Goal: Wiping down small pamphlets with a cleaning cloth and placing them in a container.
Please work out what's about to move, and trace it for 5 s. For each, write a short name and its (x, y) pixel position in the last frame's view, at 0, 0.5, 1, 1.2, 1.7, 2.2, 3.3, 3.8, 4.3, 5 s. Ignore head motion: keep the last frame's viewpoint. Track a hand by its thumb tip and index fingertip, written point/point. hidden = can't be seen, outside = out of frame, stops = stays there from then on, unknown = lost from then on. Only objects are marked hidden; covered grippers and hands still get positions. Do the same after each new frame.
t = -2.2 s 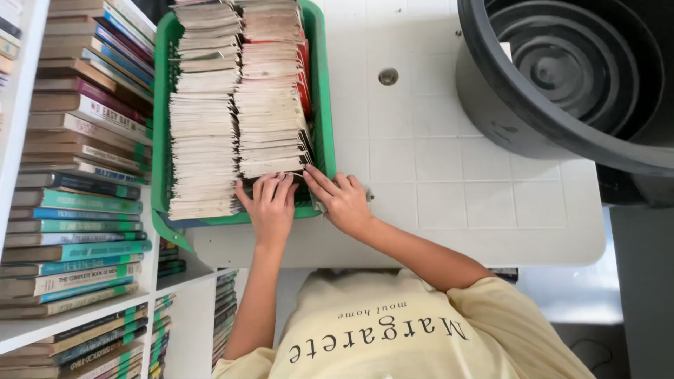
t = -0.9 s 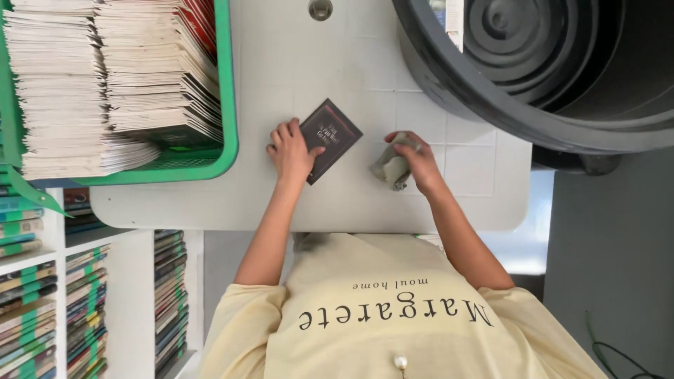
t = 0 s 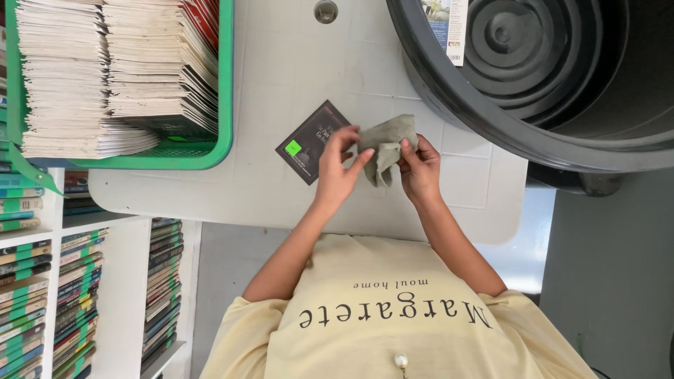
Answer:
grey-green cleaning cloth: (386, 145) (367, 176) (388, 118) (368, 122) (340, 89) (326, 96) (310, 139) (305, 136) (327, 123) (337, 123)
dark pamphlet with green sticker: (314, 142) (314, 142) (316, 137) (306, 133) (300, 126) (293, 128) (318, 138) (318, 136) (314, 146) (321, 164)
left hand: (373, 151)/(358, 139) (357, 163)/(363, 154) (298, 160)/(282, 136) (296, 153)/(274, 129) (293, 149)/(271, 123) (275, 141)/(274, 117) (301, 171)/(287, 143) (292, 170)/(276, 132) (310, 162)/(287, 124) (299, 184)/(306, 176)
right hand: (406, 144)/(403, 139) (357, 191)/(353, 145) (370, 146)/(374, 115) (358, 148)/(365, 124) (336, 103)/(333, 76) (318, 124)/(313, 93) (301, 152)/(300, 126) (295, 172)/(289, 137) (327, 149)/(319, 126) (339, 155)/(318, 125)

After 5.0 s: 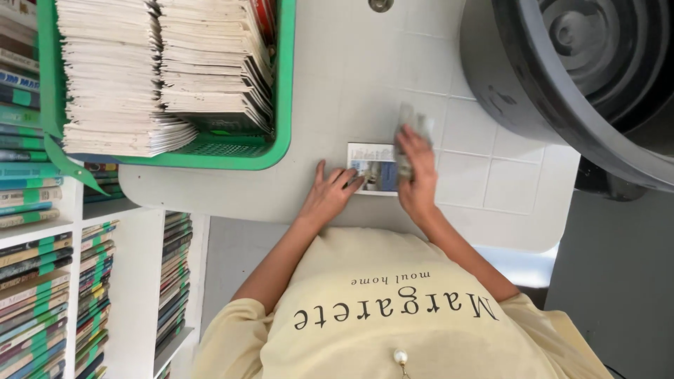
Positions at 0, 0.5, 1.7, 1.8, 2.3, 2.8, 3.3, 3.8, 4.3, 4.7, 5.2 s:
grey-green cleaning cloth: (413, 132) (394, 144) (450, 122) (401, 129) (457, 111) (457, 103) (437, 123) (402, 119) (438, 144) (355, 162) (355, 149)
dark pamphlet with green sticker: (381, 169) (371, 163) (389, 141) (385, 141) (391, 148) (384, 148) (386, 151) (380, 157) (376, 145) (374, 143) (379, 149)
left hand: (352, 187)/(360, 179) (363, 196)/(350, 169) (372, 149)/(353, 127) (370, 150)/(350, 129) (375, 149)/(359, 106) (365, 146)/(353, 124) (368, 147)/(361, 130) (358, 146)/(362, 146) (364, 174)/(359, 159) (340, 179)/(328, 131) (358, 177)/(322, 129)
right hand: (407, 163)/(395, 133) (372, 162)/(370, 135) (446, 105)/(468, 111) (388, 138)/(402, 117) (449, 116)/(466, 94) (433, 114)/(443, 94) (449, 127)/(435, 144) (423, 136)/(417, 130) (428, 131)/(439, 116) (351, 148)/(368, 118) (348, 146)/(345, 119)

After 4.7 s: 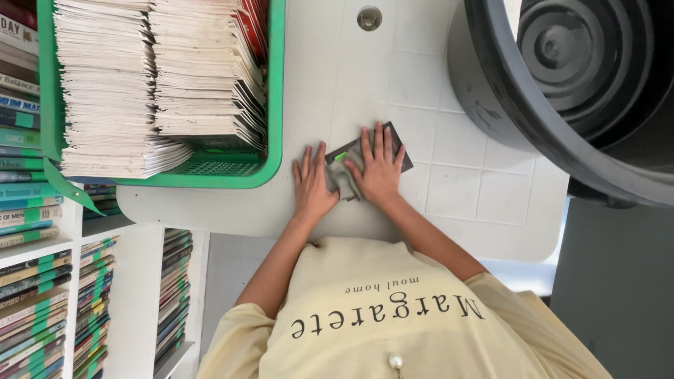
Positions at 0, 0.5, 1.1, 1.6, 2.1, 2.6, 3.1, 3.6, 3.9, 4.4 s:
grey-green cleaning cloth: (351, 174) (350, 162) (360, 148) (350, 143) (437, 129) (409, 153) (405, 162) (387, 166) (419, 146) (384, 174)
dark pamphlet with green sticker: (369, 155) (374, 161) (381, 160) (378, 162) (381, 161) (381, 175) (367, 160) (350, 157) (327, 148) (341, 142)
left hand: (336, 191)/(323, 144) (354, 189)/(316, 143) (353, 191)/(329, 151) (352, 193)/(320, 150) (383, 163)/(372, 120) (377, 168)/(389, 154) (356, 167)/(377, 155) (351, 168)/(374, 161) (305, 143)/(301, 130) (342, 145)/(342, 143)
right hand: (345, 160)/(362, 131) (343, 159)/(339, 132) (349, 180)/(345, 158) (344, 170)/(344, 157) (439, 128)/(448, 122) (398, 144)/(409, 139) (402, 138)/(410, 145) (375, 144)/(396, 152) (412, 121)/(424, 126) (366, 161)/(390, 149)

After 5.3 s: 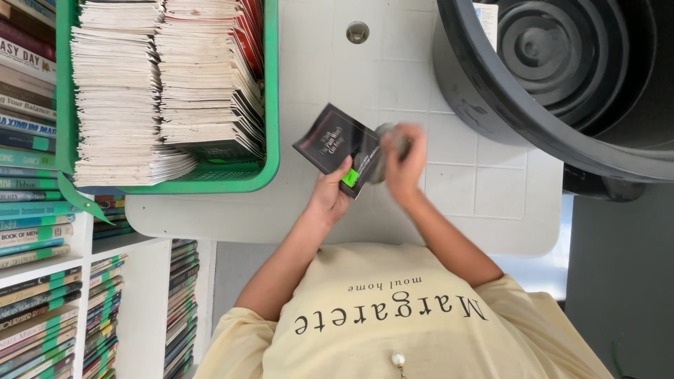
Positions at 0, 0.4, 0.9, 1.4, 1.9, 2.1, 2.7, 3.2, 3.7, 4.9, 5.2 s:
grey-green cleaning cloth: (388, 147) (405, 181) (418, 183) (384, 171) (392, 172) (401, 185) (462, 211) (501, 226) outside (662, 35) (665, 36)
dark pamphlet with green sticker: (338, 148) (340, 151) (355, 169) (361, 182) (353, 178) (325, 163) (422, 60) (451, 52) (452, 49) (456, 42) (434, 51)
left hand: (349, 159)/(347, 153) (343, 161)/(338, 152) (345, 178)/(358, 157) (344, 184)/(367, 171) (330, 186)/(342, 171) (301, 163)/(281, 124) (432, 71)/(424, 42) (462, 34)/(450, 7) (468, 8)/outside (464, 37)/(487, 15) (437, 93)/(460, 60)
right hand: (387, 134)/(396, 132) (380, 162)/(378, 154) (380, 162)/(376, 158) (370, 138)/(384, 148) (376, 129)/(388, 127) (373, 194)/(374, 146) (442, 184)/(440, 162) (473, 187)/(463, 179) outside outside outside

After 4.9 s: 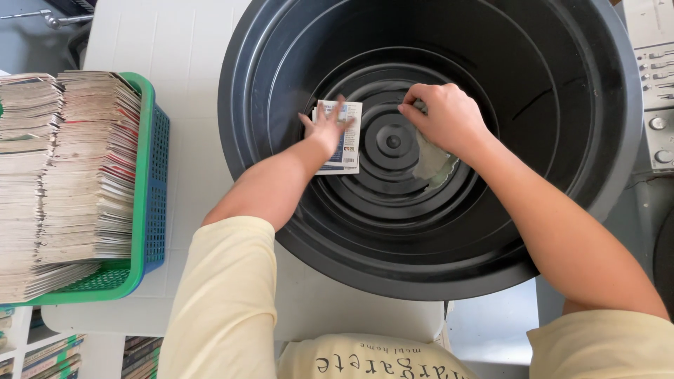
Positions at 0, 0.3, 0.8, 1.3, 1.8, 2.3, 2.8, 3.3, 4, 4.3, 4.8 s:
grey-green cleaning cloth: (433, 158) (436, 158) (434, 160) (379, 138) (136, 283) (122, 295) (118, 294) (236, 305) (265, 288) (258, 242) (263, 219)
dark pamphlet with green sticker: (339, 137) (336, 139) (333, 137) (295, 155) stops
dark pamphlet with green sticker: hidden hidden hidden hidden (46, 308) (37, 313) outside (147, 284) (227, 266) (233, 255) (227, 254)
left hand: (331, 139)/(351, 117) (335, 180)/(353, 147) (334, 184)/(353, 152) (363, 139)/(380, 93) (143, 260)/(133, 248) (95, 303)/(73, 278) outside (198, 252)/(198, 258) (227, 265)/(230, 253) (240, 271)/(222, 243) (243, 270)/(217, 240)
right hand: (406, 108)/(410, 111) (407, 111)/(412, 113) (403, 113)/(408, 115) (366, 88)/(373, 85) (139, 271)/(123, 259) (114, 291)/(120, 277) (119, 271)/(115, 249) (214, 286)/(223, 268) (251, 256)/(263, 261) (247, 263)/(242, 226) (254, 227)/(255, 215)

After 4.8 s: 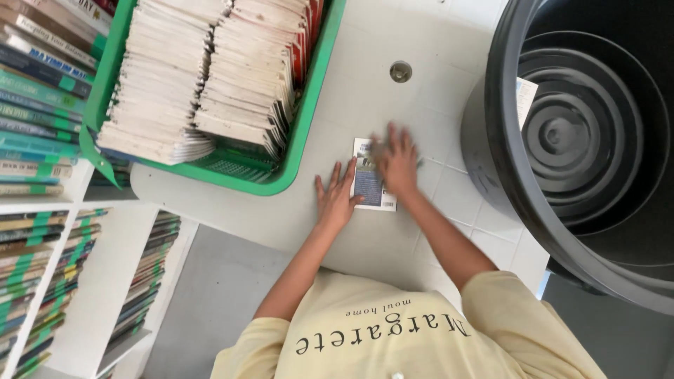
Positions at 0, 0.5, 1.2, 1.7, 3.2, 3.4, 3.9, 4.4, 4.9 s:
grey-green cleaning cloth: (390, 156) (374, 140) (419, 125) (445, 175) (451, 202) (387, 209) (388, 166) (419, 150) (450, 193)
dark pamphlet with green sticker: (374, 177) (376, 185) (394, 182) (399, 188) (390, 194) (379, 189) (377, 198) (385, 191) (391, 213)
left hand: (363, 198)/(353, 158) (364, 201)/(347, 157) (373, 187)/(377, 159) (381, 166)/(366, 159) (365, 214)/(367, 214) (352, 232)/(358, 221) (349, 237)/(364, 222) (368, 215)/(388, 206) (388, 191)/(375, 166)
right hand: (378, 159)/(380, 148) (363, 145)/(356, 125) (422, 112)/(425, 123) (458, 165)/(466, 159) (460, 192)/(459, 194) (372, 209)/(370, 197) (411, 164)/(393, 163) (415, 153)/(419, 147) (448, 188)/(452, 185)

